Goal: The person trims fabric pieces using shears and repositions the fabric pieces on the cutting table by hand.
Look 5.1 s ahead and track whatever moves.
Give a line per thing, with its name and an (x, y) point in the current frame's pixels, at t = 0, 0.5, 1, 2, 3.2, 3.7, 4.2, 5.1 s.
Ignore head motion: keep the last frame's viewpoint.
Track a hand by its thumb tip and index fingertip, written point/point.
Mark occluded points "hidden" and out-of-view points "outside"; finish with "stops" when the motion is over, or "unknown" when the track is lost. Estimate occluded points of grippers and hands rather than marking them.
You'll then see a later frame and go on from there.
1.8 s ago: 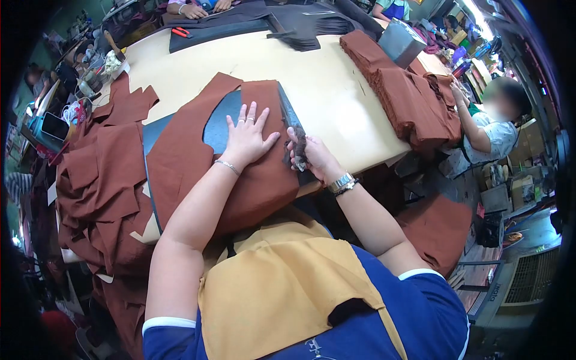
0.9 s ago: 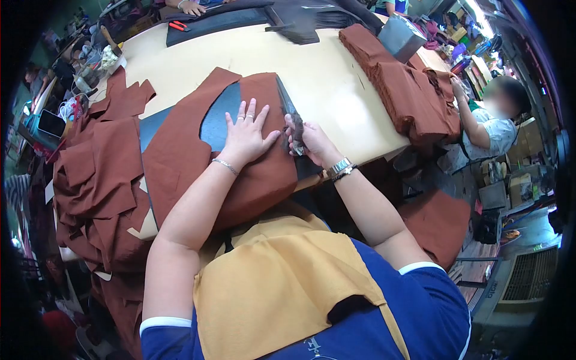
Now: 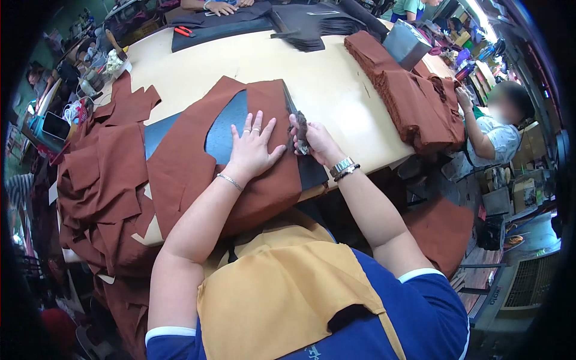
large metal shears with wrapped handles: (296, 118) (304, 110) (360, 114) (329, 161) (332, 192) (328, 188) (328, 192) (326, 194)
rust-brown U-shaped fabric piece: (216, 184) (217, 185) (229, 181) (190, 140) (186, 154) (190, 170) (191, 168) hidden
left hand: (281, 148)/(271, 119) (282, 148)/(271, 119) (238, 198)/(214, 166) (227, 131)/(222, 104) (248, 156)/(255, 142) (257, 197)/(255, 167) (258, 198)/(255, 166) unknown
right hand: (293, 117)/(295, 132) (308, 110)/(305, 124) (356, 120)/(350, 125) (338, 170)/(335, 178) (359, 203)/(344, 218) (343, 199)/(336, 211) (339, 208)/(337, 216) (333, 210)/(335, 217)

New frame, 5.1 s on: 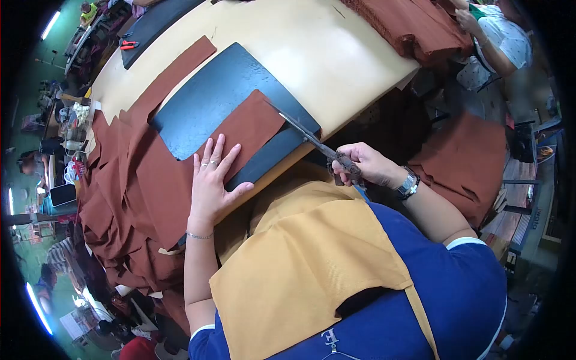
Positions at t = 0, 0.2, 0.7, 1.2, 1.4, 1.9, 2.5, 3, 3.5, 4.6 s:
large metal shears with wrapped handles: (321, 147) (324, 148) (322, 147) (317, 142) (317, 141) (320, 97) (113, 140) (113, 140) (113, 140) (316, 61)
rust-brown U-shaped fabric piece: hidden hidden hidden (167, 173) (165, 175) (161, 178) (69, 247) (69, 247) (69, 247) (153, 113)
right hand: (332, 166)/(339, 172) (336, 168)/(342, 173) (332, 167)/(337, 172) (327, 159)/(333, 167) (325, 155)/(329, 163) (332, 119)/(336, 125) (112, 100)/(95, 37) outside/(160, 337) (223, 358)/(164, 319) (335, 80)/(337, 68)

